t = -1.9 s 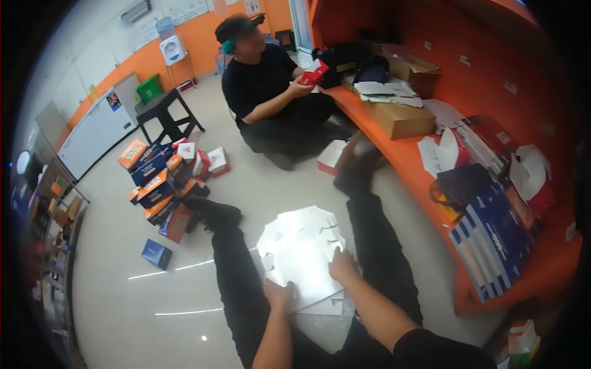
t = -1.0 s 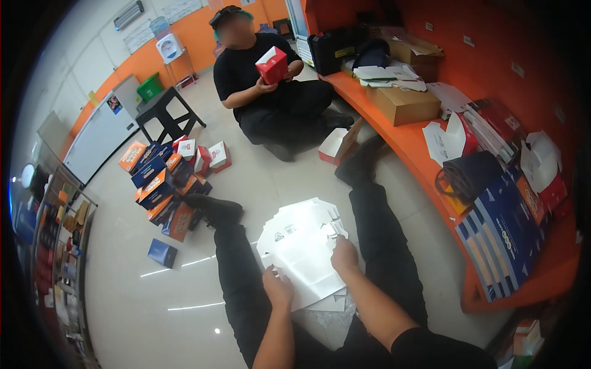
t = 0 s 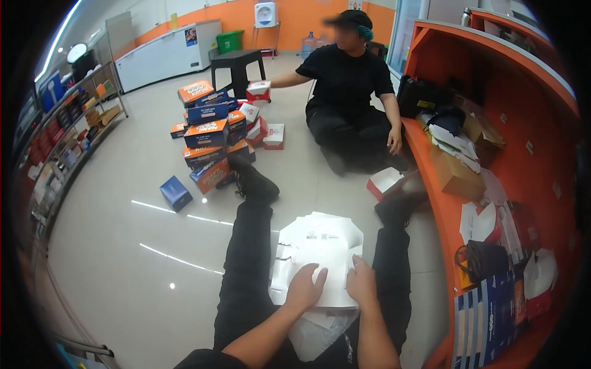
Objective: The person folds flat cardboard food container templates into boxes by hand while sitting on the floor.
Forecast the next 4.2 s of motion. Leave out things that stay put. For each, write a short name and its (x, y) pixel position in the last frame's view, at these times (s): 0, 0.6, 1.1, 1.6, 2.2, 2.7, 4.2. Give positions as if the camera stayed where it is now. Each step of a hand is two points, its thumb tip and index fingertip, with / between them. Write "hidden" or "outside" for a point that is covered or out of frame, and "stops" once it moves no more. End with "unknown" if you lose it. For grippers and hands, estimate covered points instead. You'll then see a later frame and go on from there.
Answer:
red and white cardboard food box template: (321, 263) (307, 253) (303, 249) (292, 266) (276, 293) (246, 313) (231, 313)
left hand: (326, 274)/(309, 259) (304, 258)/(311, 259) (306, 254)/(308, 238) (293, 279)/(296, 259) (282, 301)/(276, 278) (262, 339)/(262, 335) (249, 323)/(250, 326)
right hand: (352, 267)/(356, 251) (335, 272)/(335, 251) (331, 289)/(331, 278) (319, 307)/(324, 294) (312, 326)/(320, 277) (281, 278)/(283, 255) (265, 322)/(260, 319)

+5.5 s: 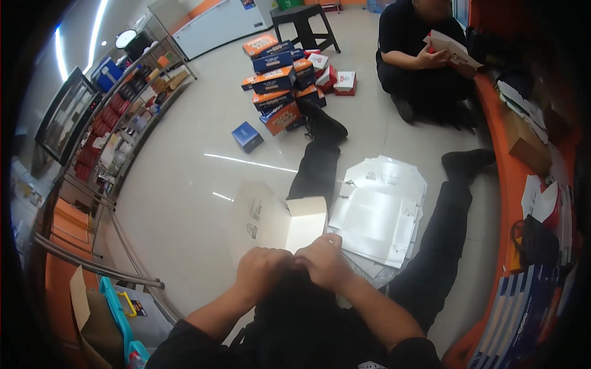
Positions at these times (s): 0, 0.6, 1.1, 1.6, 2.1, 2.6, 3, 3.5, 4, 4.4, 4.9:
red and white cardboard food box template: (284, 229) (322, 212) (317, 211) (319, 215) (322, 238) (317, 242) (321, 237) (315, 241) (336, 220) (494, 235) hidden
left hand: (291, 261)/(287, 259) (302, 244)/(277, 210) (305, 250)/(286, 216) (302, 248)/(288, 219) (311, 261)/(310, 241) (308, 264)/(304, 245) (308, 261)/(303, 242) (305, 263)/(305, 249) (309, 253)/(303, 226) (330, 243)/(329, 215) (356, 229)/(329, 208)
right hand: (298, 260)/(296, 258) (404, 196)/(402, 191) (373, 200)/(363, 194) (379, 201)/(367, 202) (329, 232)/(334, 220) (316, 247)/(319, 230) (332, 232)/(338, 224) (322, 244)/(324, 230) (355, 242)/(360, 212) (455, 213)/(477, 196) (398, 214)/(411, 221)

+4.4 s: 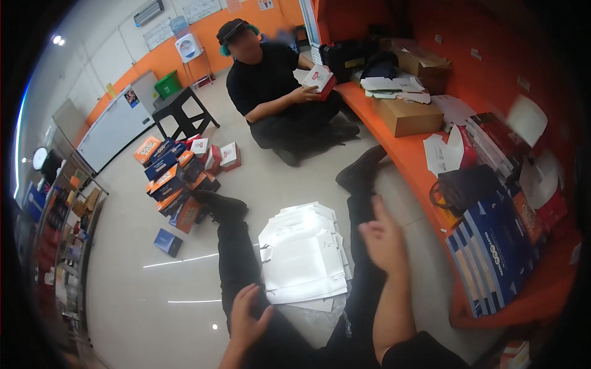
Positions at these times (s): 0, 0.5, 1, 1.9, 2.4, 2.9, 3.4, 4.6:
red and white cardboard food box template: (357, 245) (509, 136) stops
red and white cardboard food box template: (300, 256) (299, 255) (303, 256) (307, 253) (306, 248) (256, 250) (241, 262) (238, 281)
left hand: (272, 307)/(257, 286) (297, 281)/(265, 275) (301, 281)/(273, 274) (300, 282)/(285, 264) (301, 277)/(292, 263) (277, 261)/(282, 259) (234, 269)/(233, 257) (290, 295)/(279, 278)
right hand: (362, 226)/(376, 199) (325, 249)/(341, 247) (326, 254)/(334, 234) (332, 256)/(336, 250) (318, 262)/(325, 252) (295, 280)/(284, 266) (288, 288)/(270, 279) (281, 289)/(277, 257)

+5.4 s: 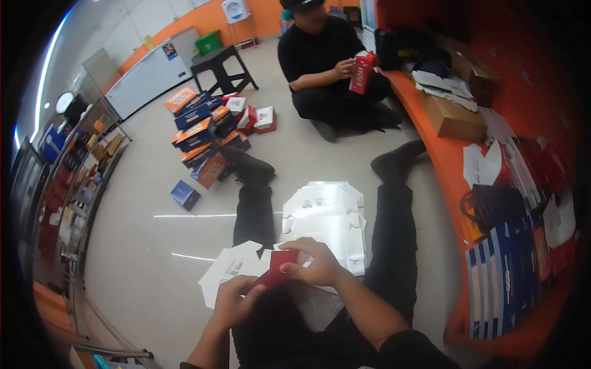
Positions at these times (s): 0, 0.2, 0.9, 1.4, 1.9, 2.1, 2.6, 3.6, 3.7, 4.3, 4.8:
red and white cardboard food box template: (259, 272) (260, 274) (263, 269) (262, 268) (269, 263) (266, 257) (266, 254) (283, 258) (293, 250) (264, 236) (276, 243)
left hand: (263, 285)/(261, 279) (260, 278)/(262, 281) (264, 282)/(267, 281) (266, 283)/(262, 273) (251, 282)/(248, 274) (252, 281)/(247, 273) (251, 279)/(250, 272) (273, 276)/(273, 246) (289, 280)/(285, 246) (251, 276)/(234, 251) (246, 280)/(235, 258)
right hand: (282, 267)/(281, 246) (277, 272)/(278, 255) (280, 281)/(276, 271) (283, 283)/(280, 276) (290, 269)/(288, 261) (280, 281)/(278, 275) (278, 283)/(276, 278) (288, 268)/(285, 258) (296, 261)/(293, 244) (322, 215)/(314, 210) (324, 208)/(302, 208)

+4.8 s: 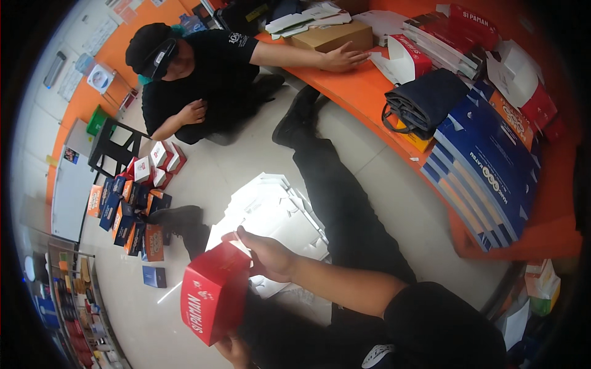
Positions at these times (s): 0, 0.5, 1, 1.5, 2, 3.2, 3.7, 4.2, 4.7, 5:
red and white cardboard food box template: (216, 291) (228, 309) (224, 316) (222, 325) (234, 252) (519, 39) stops
red and white cardboard food box template: (268, 221) (268, 221) (268, 221) (268, 221) (268, 221) (271, 232) (270, 233) (260, 233) (266, 236) (234, 253)
left hand: (230, 327)/(211, 312) (254, 314)/(223, 301) (256, 317)/(233, 311) (248, 320)/(234, 313) (242, 312)/(206, 299) (273, 268)/(248, 264) (267, 266)/(254, 259) (263, 262)/(251, 256) (284, 258)/(261, 254) (240, 258)/(249, 251)
right hand: (238, 229)/(222, 240) (233, 286)/(232, 277) (239, 295)/(232, 283) (236, 305)/(231, 298) (284, 252)/(267, 221) (295, 216)/(297, 203) (290, 210)/(292, 205) (280, 219)/(278, 211) (282, 235)/(282, 230) (253, 252)/(244, 245)

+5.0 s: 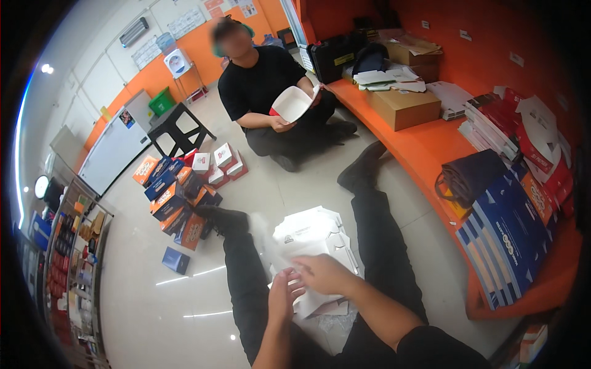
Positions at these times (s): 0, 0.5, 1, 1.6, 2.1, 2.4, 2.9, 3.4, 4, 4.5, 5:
red and white cardboard food box template: (282, 263) (254, 277) (246, 290) (240, 302) (242, 303) (247, 307) (265, 309) (258, 317) (243, 316) (240, 320) (246, 313)
left hand: (282, 270)/(291, 267) (234, 282)/(236, 267) (243, 297)/(229, 277) (251, 309)/(236, 288) (259, 311)/(240, 294) (271, 310)/(253, 295) (296, 338)/(301, 331) (264, 322)/(264, 317) (262, 320)/(259, 310) (260, 321)/(258, 314) (267, 330)/(251, 316)
right hand: (302, 267)/(293, 259) (294, 300)/(275, 289) (287, 315)/(265, 303) (279, 318)/(261, 300) (279, 319)/(262, 302) (278, 316)/(261, 292) (294, 255)/(286, 261) (280, 306)/(276, 298) (272, 322)/(266, 317) (270, 323)/(269, 317) (279, 315)/(277, 312)

